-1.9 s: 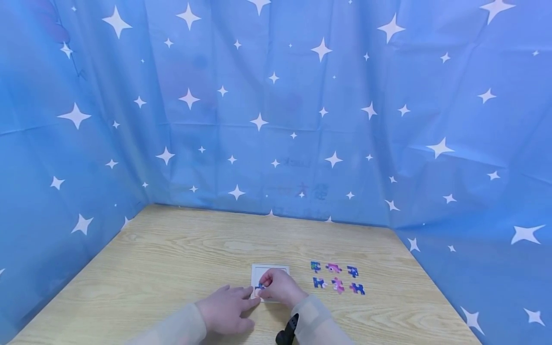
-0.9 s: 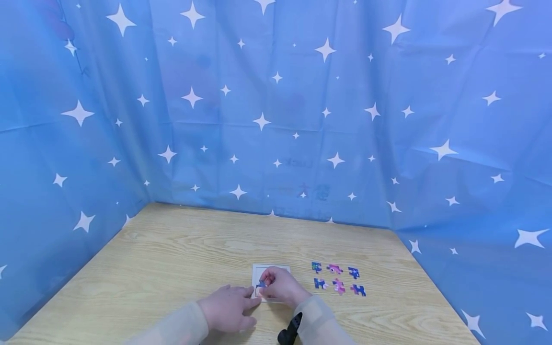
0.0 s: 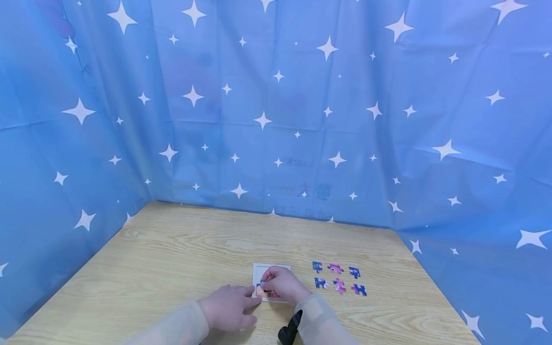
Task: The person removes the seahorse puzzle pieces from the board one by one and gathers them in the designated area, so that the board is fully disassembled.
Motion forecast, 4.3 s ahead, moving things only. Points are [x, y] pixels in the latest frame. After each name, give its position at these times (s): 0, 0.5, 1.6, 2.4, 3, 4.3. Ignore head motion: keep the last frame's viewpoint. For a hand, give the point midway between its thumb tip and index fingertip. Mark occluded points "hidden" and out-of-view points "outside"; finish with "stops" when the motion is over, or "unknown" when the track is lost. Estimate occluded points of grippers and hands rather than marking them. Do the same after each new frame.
peach and blue corner puzzle piece: [261, 289] [263, 290] [267, 286] [312, 295] [324, 301] hidden
right hand: [267, 285] [268, 284] [273, 280] [319, 291] [330, 297] [292, 282]

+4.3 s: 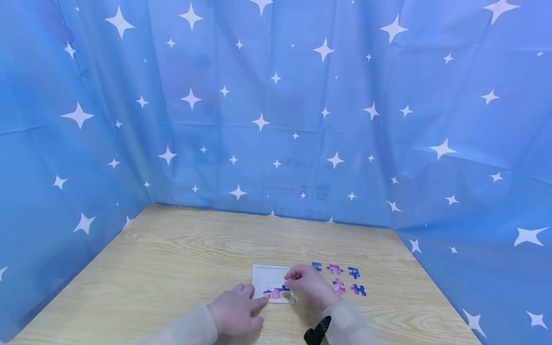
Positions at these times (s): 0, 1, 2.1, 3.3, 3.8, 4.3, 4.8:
pink and blue edge puzzle piece: [273, 293] [272, 293] [272, 292] [272, 292] [272, 292] [276, 287] [301, 289]
right hand: [292, 282] [277, 293] [277, 294] [278, 289] [279, 287] [285, 284] [310, 284]

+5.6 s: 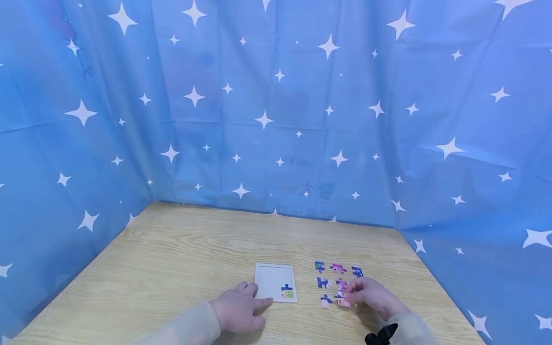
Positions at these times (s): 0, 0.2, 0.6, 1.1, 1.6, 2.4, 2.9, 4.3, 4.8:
right hand: [354, 297] [356, 300] [357, 301] [357, 302] [345, 291] [292, 282] [291, 290] stops

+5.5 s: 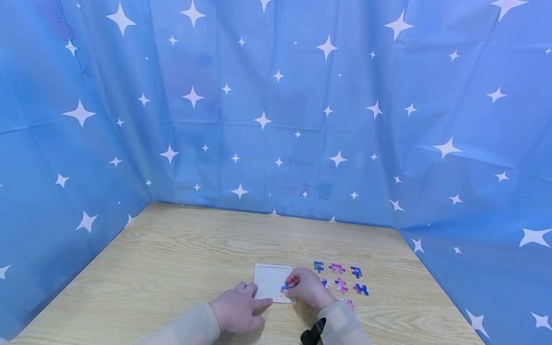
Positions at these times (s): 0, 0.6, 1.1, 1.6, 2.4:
yellow-green and blue corner puzzle piece: [286, 289] [286, 290] [288, 289] [313, 287] [359, 298]
right hand: [292, 290] [293, 287] [296, 284] [321, 281] [366, 292]

